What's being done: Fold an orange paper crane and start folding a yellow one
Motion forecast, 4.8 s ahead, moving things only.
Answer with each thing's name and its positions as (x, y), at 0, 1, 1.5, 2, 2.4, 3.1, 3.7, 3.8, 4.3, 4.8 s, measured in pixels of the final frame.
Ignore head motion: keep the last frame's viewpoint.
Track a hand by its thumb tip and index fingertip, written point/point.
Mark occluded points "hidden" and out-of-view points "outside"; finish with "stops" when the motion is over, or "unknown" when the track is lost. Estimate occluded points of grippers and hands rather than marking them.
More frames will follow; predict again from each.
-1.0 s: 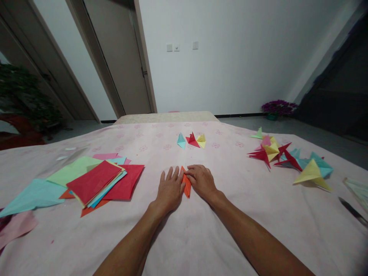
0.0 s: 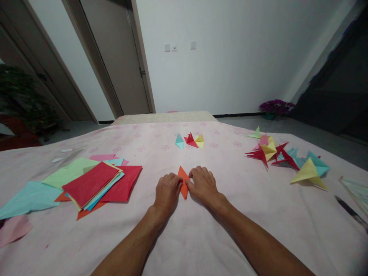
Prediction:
orange folded paper crane: (183, 182) (183, 177) (175, 172) (180, 181) stops
left hand: (180, 182)/(182, 183) (184, 187)/(184, 182) (172, 174)/(173, 165) (176, 176)/(176, 167) (170, 180)/(179, 178) (172, 180)/(177, 178) (174, 175)/(174, 176) (174, 175)/(173, 176) (175, 177)/(176, 177) (177, 178)/(179, 174)
right hand: (189, 180)/(191, 178) (192, 174)/(186, 169) (192, 172)/(189, 168) (189, 180)/(182, 175) (187, 182)/(180, 178) (182, 179)/(180, 179) (183, 177)/(185, 179) (184, 177)/(186, 179) (183, 178)/(184, 177) (183, 177)/(181, 175)

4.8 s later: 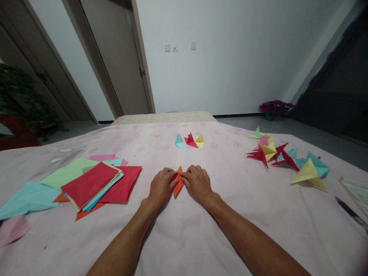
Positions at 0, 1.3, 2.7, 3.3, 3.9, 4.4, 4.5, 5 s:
left hand: (177, 179)/(179, 174) (181, 188)/(181, 173) (183, 193)/(183, 166) (182, 191)/(182, 170) (175, 203)/(181, 184) (174, 178)/(170, 177) (176, 179)/(170, 178) (175, 179)/(173, 182)
right hand: (183, 178)/(181, 175) (182, 181)/(178, 175) (185, 183)/(181, 173) (181, 187)/(182, 188) (183, 187)/(183, 190) (188, 184)/(183, 187) (189, 185)/(184, 186) (188, 178)/(187, 168)

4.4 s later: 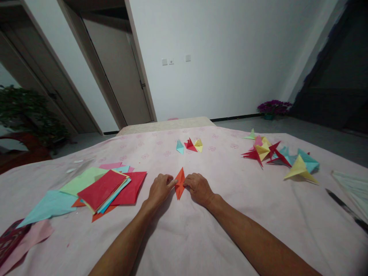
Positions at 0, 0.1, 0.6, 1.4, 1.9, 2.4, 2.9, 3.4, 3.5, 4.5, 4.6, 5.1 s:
orange folded paper crane: (180, 183) (180, 183) (181, 181) (178, 178) (180, 175) (180, 176) (183, 176) (182, 177) (182, 177) (181, 179) (181, 179) (180, 182)
left hand: (176, 180)/(172, 180) (178, 181)/(173, 180) (176, 181)/(176, 183) (176, 180)/(177, 179) (179, 178)/(180, 176) (182, 180)/(182, 177) (180, 177)/(183, 178) (178, 176)/(182, 181) (178, 175)/(182, 180) (179, 177)/(180, 181) (180, 177)/(180, 181) (176, 175)/(177, 184)
right hand: (189, 185)/(185, 188) (190, 185)/(185, 187) (188, 180)/(187, 170) (185, 178)/(186, 175) (185, 177)/(187, 175) (185, 176)/(184, 177) (186, 172)/(186, 176) (185, 172)/(184, 176) (185, 172)/(184, 176) (182, 175)/(185, 179) (182, 176)/(185, 179) (182, 176)/(184, 182)

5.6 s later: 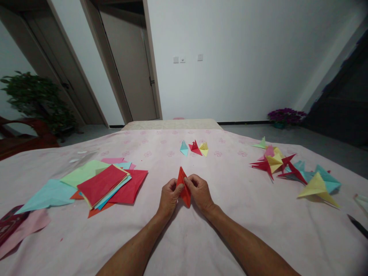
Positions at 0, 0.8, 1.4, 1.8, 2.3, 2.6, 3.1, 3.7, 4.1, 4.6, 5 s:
left hand: (184, 183)/(182, 188) (182, 182)/(182, 184) (181, 181)/(178, 182) (182, 182)/(177, 175) (185, 183)/(183, 184) (185, 185)/(184, 188) (187, 186)/(187, 187) (185, 185)/(185, 189) (185, 186)/(185, 190) stops
right hand: (185, 178)/(187, 186) (184, 182)/(185, 183) (184, 182)/(185, 185) (184, 183)/(186, 187) (188, 179)/(189, 178) (188, 178)/(189, 180) (189, 177)/(190, 180) (188, 176)/(190, 174) (187, 175)/(190, 168) stops

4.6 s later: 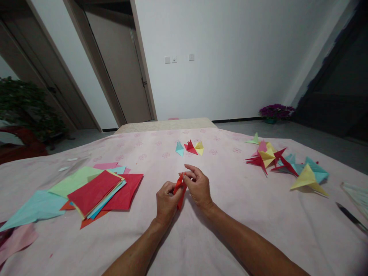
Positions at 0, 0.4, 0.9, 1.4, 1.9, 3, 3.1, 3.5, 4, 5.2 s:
left hand: (182, 187)/(183, 191) (183, 188)/(182, 193) (182, 186)/(183, 187) (185, 188)/(184, 193) (176, 180)/(178, 178) (168, 176)/(169, 179) (168, 176)/(167, 179) (166, 177)/(166, 180) (167, 177)/(166, 181) (173, 179)/(168, 175)
right hand: (183, 175)/(185, 166) (184, 174)/(183, 166) (179, 178)/(180, 179) (181, 175)/(182, 179) (175, 182)/(175, 180) (179, 182)/(175, 183) (178, 183)/(174, 183) (176, 188)/(176, 184) (176, 184)/(178, 188) (174, 183)/(175, 184)

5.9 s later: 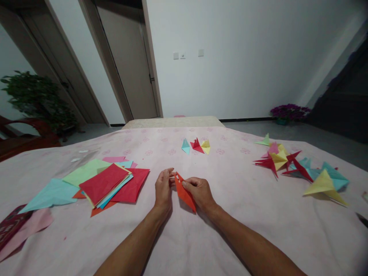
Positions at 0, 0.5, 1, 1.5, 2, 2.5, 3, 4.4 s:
left hand: (170, 170)/(174, 171) (183, 177)/(179, 173) (182, 184)/(181, 184) (185, 191)/(187, 183) (188, 194)/(188, 180) (187, 193)/(189, 182) (187, 193)/(188, 183) (191, 210)/(184, 174)
right hand: (183, 182)/(181, 186) (188, 176)/(185, 175) (189, 183)/(188, 177) (188, 185)/(185, 185) (189, 185)/(184, 176) (190, 182)/(188, 180) (191, 181)/(187, 180) (187, 184)/(190, 182)

